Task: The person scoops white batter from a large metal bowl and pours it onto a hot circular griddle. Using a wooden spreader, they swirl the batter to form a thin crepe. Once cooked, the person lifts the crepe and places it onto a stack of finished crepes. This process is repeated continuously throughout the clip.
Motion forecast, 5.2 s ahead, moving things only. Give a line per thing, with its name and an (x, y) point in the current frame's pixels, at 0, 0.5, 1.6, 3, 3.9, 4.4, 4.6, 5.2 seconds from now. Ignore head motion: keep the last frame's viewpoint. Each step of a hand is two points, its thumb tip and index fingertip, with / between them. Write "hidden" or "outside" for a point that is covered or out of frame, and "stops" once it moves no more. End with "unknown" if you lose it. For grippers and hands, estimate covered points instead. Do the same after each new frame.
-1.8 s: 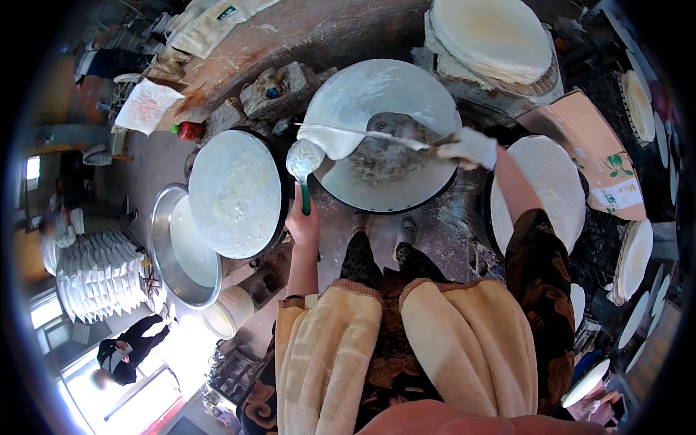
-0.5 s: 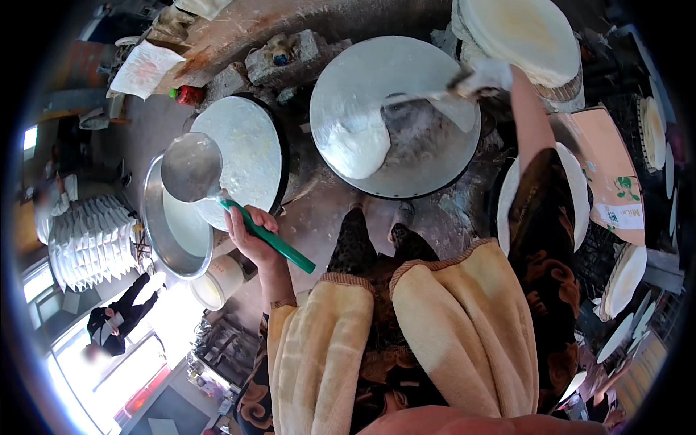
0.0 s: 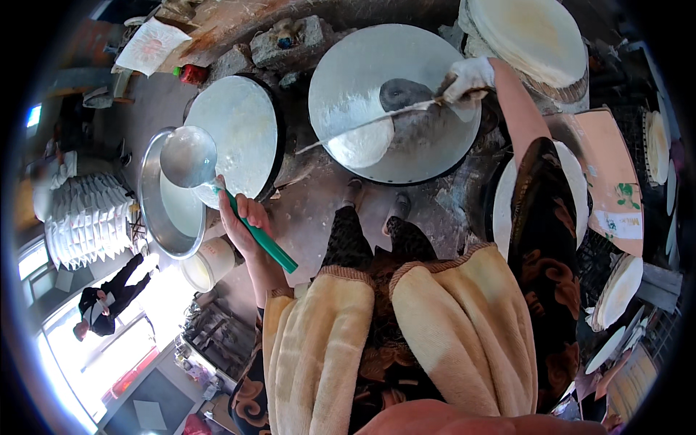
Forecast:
metal ladle with green handle: (207, 181) (197, 170) (213, 167) (314, 174) (349, 98) (361, 107) (341, 105) (353, 170)
long wooden spreader: (381, 119) (393, 152) (366, 133) (434, 130) (449, 147) (393, 125) (422, 140) (388, 216)
left hand: (219, 196)/(223, 176) (203, 183)/(212, 162) (215, 189)/(227, 168) (306, 184)/(321, 192) (353, 107)/(353, 112) (373, 112)/(373, 118) (339, 112)/(328, 137) (343, 163)/(325, 192)
right hand: (453, 100)/(447, 98) (416, 228)/(415, 222) (399, 200)/(410, 193) (418, 166)/(419, 158) (442, 191)/(446, 180) (391, 180)/(389, 172) (427, 183)/(423, 171) (393, 259)/(395, 246)

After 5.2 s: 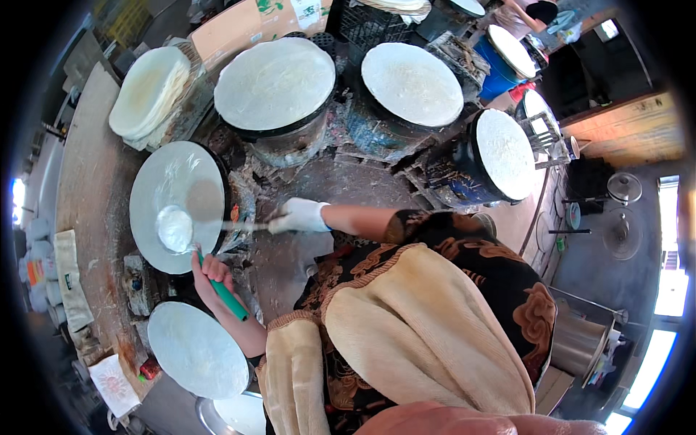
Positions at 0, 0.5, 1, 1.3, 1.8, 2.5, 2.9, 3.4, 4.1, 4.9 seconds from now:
metal ladle with green handle: (189, 246) (239, 210) (264, 155) (258, 149) (252, 178) (255, 249) (234, 263) (209, 257) (183, 252) (182, 240)
long wooden spreader: (234, 225) (242, 231) (265, 177) (260, 170) (248, 195) (266, 267) (240, 279) (213, 273) (190, 265) (154, 258)
large thin round crepe: (274, 84) (274, 84) (274, 84) (274, 84) (274, 84) (273, 91) (245, 65) (188, 83) (144, 89) (149, 90)
left hand: (186, 253)/(200, 270) (249, 224)/(253, 247) (267, 169)/(271, 193) (262, 161)/(262, 183) (260, 188)/(263, 210) (273, 256)/(288, 270) (253, 267)/(258, 277) (226, 261)/(232, 272) (197, 255)/(192, 248) (193, 232)/(201, 240)
right hand: (271, 225)/(272, 222) (299, 191)/(301, 201) (359, 112)/(361, 108) (381, 131)/(384, 130) (463, 84)/(457, 82) (300, 44)/(304, 45) (253, 13)/(260, 11) (156, 30)/(162, 23) (173, 79)/(170, 79) (205, 246)/(204, 242)

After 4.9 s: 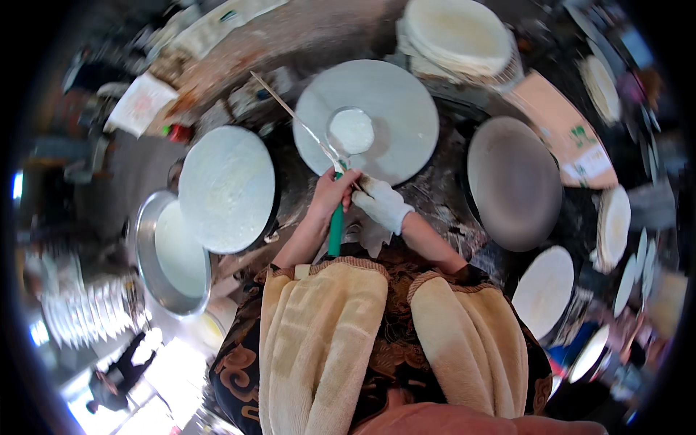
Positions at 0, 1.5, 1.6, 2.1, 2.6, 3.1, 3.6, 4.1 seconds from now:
metal ladle with green handle: (343, 158) (532, 163) (529, 149) (511, 126) (482, 116) (461, 136) (449, 164) (457, 196)
long wooden spreader: (310, 133) (541, 200) (539, 188) (526, 172) (526, 192) (533, 167) (524, 161) (498, 167)
left hand: (357, 171)/(351, 178) (516, 156)/(536, 160) (512, 144)/(531, 146) (492, 126)/(511, 122) (460, 121)/(480, 112) (440, 149)/(456, 132) (432, 181)/(444, 162) (438, 205)/(453, 188)
right hand: (351, 193)/(350, 183) (516, 230)/(509, 226) (514, 215)/(505, 212) (508, 207)/(499, 206) (531, 226)/(521, 225) (544, 209)/(536, 207) (543, 189)/(536, 186) (538, 200)/(530, 199)

